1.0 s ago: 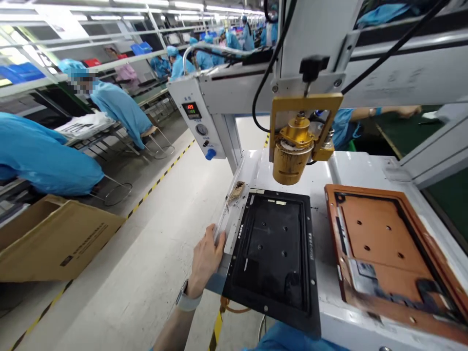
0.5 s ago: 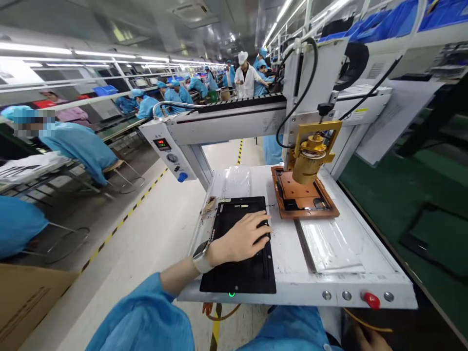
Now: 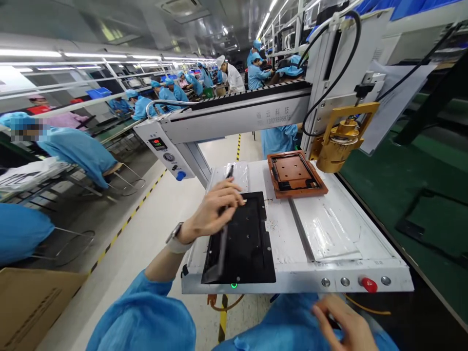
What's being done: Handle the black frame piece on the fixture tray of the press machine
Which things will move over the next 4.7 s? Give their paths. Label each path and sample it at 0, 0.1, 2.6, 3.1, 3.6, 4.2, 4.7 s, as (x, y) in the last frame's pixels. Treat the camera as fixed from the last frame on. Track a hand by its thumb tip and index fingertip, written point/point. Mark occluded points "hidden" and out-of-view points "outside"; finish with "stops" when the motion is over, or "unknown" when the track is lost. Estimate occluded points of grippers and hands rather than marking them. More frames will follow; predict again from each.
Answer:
black hinged fixture lid: (222, 229) (202, 225) hidden (177, 229) (180, 238) (181, 241) (176, 242)
black plastic tablet frame: (243, 239) (243, 239) (293, 241) (271, 235) (251, 229) (240, 235) (238, 234)
left hand: (234, 206)/(235, 216) (205, 217)/(204, 231) unknown
right hand: (313, 301)/(314, 323) (284, 292)/(268, 293) (290, 289)/(286, 285) unknown

